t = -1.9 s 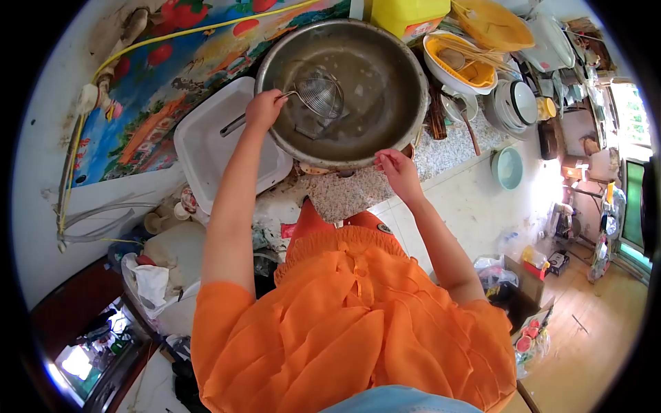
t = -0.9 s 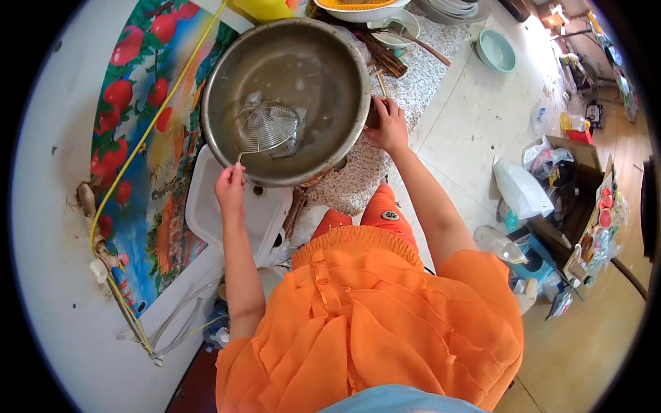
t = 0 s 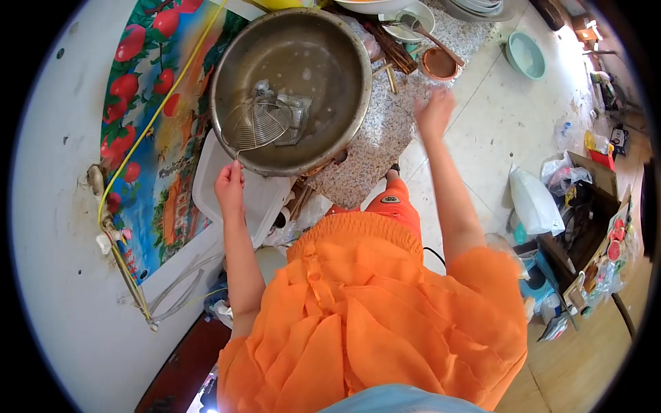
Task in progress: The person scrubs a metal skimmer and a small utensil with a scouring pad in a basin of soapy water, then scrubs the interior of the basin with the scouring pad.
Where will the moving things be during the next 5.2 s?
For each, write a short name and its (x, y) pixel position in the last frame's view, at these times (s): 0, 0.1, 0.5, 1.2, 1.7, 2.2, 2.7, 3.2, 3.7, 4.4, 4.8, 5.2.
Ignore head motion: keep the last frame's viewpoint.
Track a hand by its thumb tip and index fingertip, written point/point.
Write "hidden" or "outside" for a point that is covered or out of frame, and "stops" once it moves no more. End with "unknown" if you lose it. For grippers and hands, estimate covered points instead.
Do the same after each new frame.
wire skimmer with long handle: (257, 124) (258, 127) (263, 129) (272, 134) (271, 135) (263, 144) (261, 154) (267, 144) (258, 150) (220, 153) (238, 129) (243, 116)
grey scouring pad: (292, 118) (292, 118) (292, 118) (292, 118) (292, 118) (292, 118) (292, 118) (292, 118) (292, 118) (294, 116) (308, 88) (257, 114)
blue plastic rice paddle: hidden hidden (355, 145) (407, 92) (386, 100) (393, 91) stops
metal spoon: (338, 158) (338, 158) (338, 158) (338, 158) (338, 158) (338, 158) (359, 152) (361, 158) stops
beige oval soap bar: (313, 168) (313, 168) (313, 168) (313, 168) (313, 168) (308, 173) (323, 167) (325, 172) (337, 173) stops
right hand: (416, 102)/(432, 86) (372, 140)/(374, 121) (364, 153)/(369, 135) (422, 117)/(422, 115) (405, 108)/(411, 108) (325, 186)/(309, 180) (335, 176)/(318, 168) (331, 181)/(320, 170) (345, 158)/(339, 150) (276, 119)/(269, 98) (298, 91)/(293, 80) (252, 126)/(234, 116)

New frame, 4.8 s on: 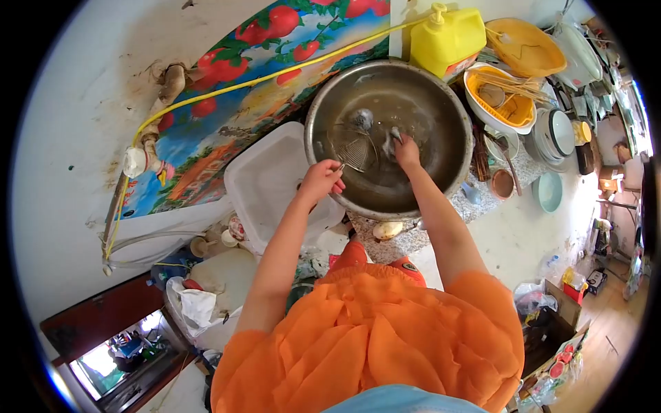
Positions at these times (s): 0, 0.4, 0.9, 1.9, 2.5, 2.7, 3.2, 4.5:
wire skimmer with long handle: (353, 151) (360, 142) (384, 170) (374, 160) (376, 172) (382, 155) (413, 150) (345, 165)
grey scouring pad: (393, 142) (361, 143) (378, 128) (399, 138) (380, 132) (413, 131) (432, 125) (417, 137)
left hand: (341, 172)/(342, 172) (354, 163)/(353, 167) (373, 169)/(366, 167) (355, 129)/(351, 146) (366, 134)/(361, 154) (340, 136)/(348, 157) (381, 141)/(394, 165) (303, 161)/(322, 162)
right hand: (395, 144)/(394, 132) (368, 157)/(361, 138) (380, 135)/(378, 129) (397, 131)/(391, 144) (386, 129)/(395, 147) (418, 124)/(405, 135) (433, 115)/(420, 120) (396, 139)/(403, 122)

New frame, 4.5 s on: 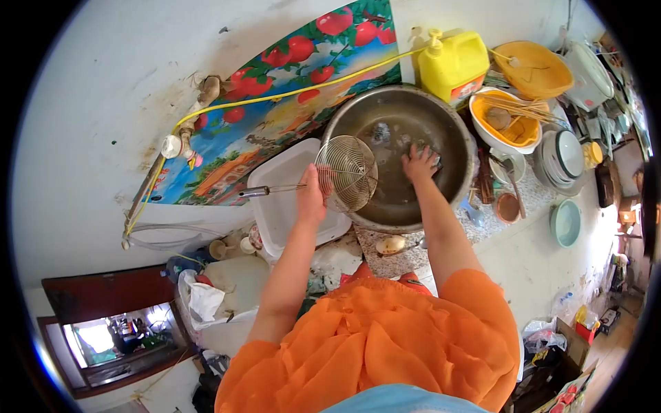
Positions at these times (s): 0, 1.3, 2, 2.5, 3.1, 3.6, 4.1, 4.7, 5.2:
wire skimmer with long handle: (345, 173) (374, 167) (369, 163) (381, 155) (384, 148) (365, 136) (353, 129) (357, 129) (368, 149)
grey scouring pad: (426, 159) (387, 125) (391, 125) (396, 115) (407, 114) (402, 127) (368, 124) (383, 121) (401, 152)
left hand: (309, 167)/(326, 169) (363, 157)/(371, 158) (340, 160)/(350, 159) (348, 193)/(338, 197) (346, 132)/(355, 156) (327, 126)/(336, 137) (337, 128)/(344, 130) (337, 121)/(345, 124) (386, 188)/(379, 181)
right hand: (404, 160)/(411, 144) (400, 117)/(391, 130) (396, 111)/(386, 129) (404, 102)/(399, 123) (419, 106)/(402, 119) (416, 122)/(413, 121) (377, 121)/(386, 104) (395, 115)/(383, 110) (394, 144)/(391, 138)

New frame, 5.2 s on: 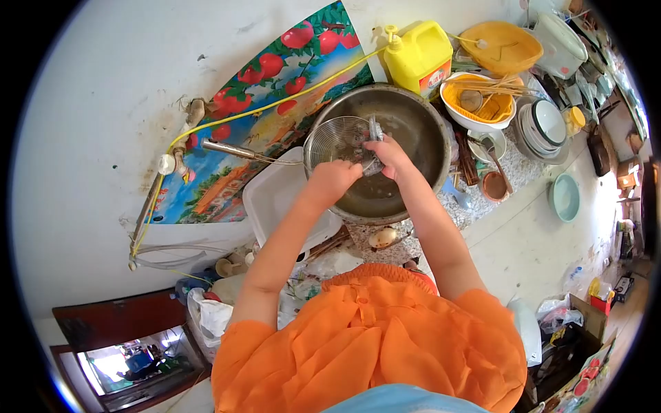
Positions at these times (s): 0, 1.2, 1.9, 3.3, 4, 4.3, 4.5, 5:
wire skimmer with long handle: (339, 145) (344, 163) (356, 160) (330, 156) (359, 157) (353, 158) (352, 152) (368, 164)
grey scouring pad: (374, 145) (361, 148) (361, 165) (399, 143) (353, 143) (350, 152) (356, 142) (397, 150)
left hand: (360, 178)/(352, 173) (338, 176)/(336, 165) (342, 172)/(344, 155) (317, 168)/(311, 154) (344, 170)/(337, 152) (337, 168)/(337, 150) (337, 164)/(336, 145) (354, 170)/(352, 171)
right hand: (366, 138)/(363, 134) (364, 154)/(368, 145) (364, 169)/(360, 166) (397, 149)/(398, 140) (354, 147)/(358, 143) (360, 157)/(357, 153) (365, 147)/(363, 142) (399, 152)/(404, 149)

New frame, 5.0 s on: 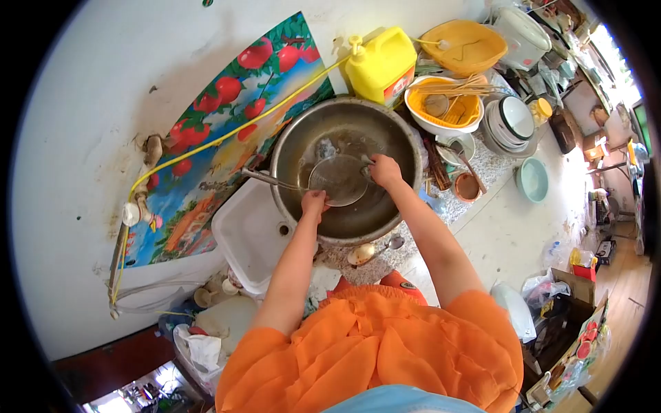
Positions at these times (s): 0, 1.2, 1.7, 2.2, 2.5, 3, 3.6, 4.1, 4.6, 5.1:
wire skimmer with long handle: (336, 181) (354, 179) (354, 179) (354, 179) (354, 179) (342, 184) (337, 175) (311, 166) (308, 170) (303, 169)
grey scouring pad: (367, 166) (361, 75) (356, 81) (355, 86) (351, 91) (361, 185) (351, 174) (326, 179) (319, 188) (324, 181)
left hand: (323, 190)/(320, 191) (347, 70)/(355, 68) (341, 79)/(348, 76) (341, 85)/(348, 82) (336, 88)/(342, 85) (328, 180)/(324, 186) (330, 193)/(327, 185) (299, 190)/(292, 177) (291, 189)/(289, 174) (279, 178)/(281, 167)
right hand: (369, 168)/(374, 164) (339, 32)/(344, 48) (345, 37)/(346, 47) (343, 35)/(347, 51) (338, 33)/(347, 29) (363, 177)/(360, 176) (360, 179)/(352, 164) (330, 197)/(324, 180) (331, 213)/(315, 191) (337, 196)/(321, 186)

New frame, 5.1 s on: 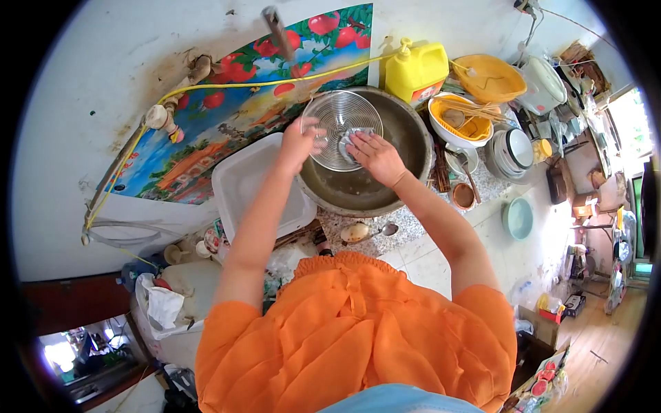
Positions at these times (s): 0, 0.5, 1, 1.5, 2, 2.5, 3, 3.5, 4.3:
wire skimmer with long handle: (340, 126) (336, 124) (354, 148) (337, 151) (357, 133) (344, 133) (344, 139) (336, 144) (339, 136)
grey scouring pad: (354, 142) (353, 138) (352, 165) (354, 165) (353, 160) (356, 155) (369, 145) (361, 149) (350, 148)
left hand: (314, 129)/(317, 121) (315, 132)/(316, 125) (329, 156)/(327, 147) (319, 156)/(319, 147) (327, 145)/(329, 141) (322, 151)/(321, 143) (321, 152)/(324, 146) (315, 154)/(316, 141) (322, 159)/(325, 150)
right hand: (361, 159)/(350, 146) (356, 155)/(346, 142) (356, 182)/(346, 170) (362, 177)/(352, 165) (354, 183)/(345, 167) (362, 176)/(347, 160) (375, 161)/(365, 148) (372, 162)/(359, 150) (356, 164)/(350, 142)

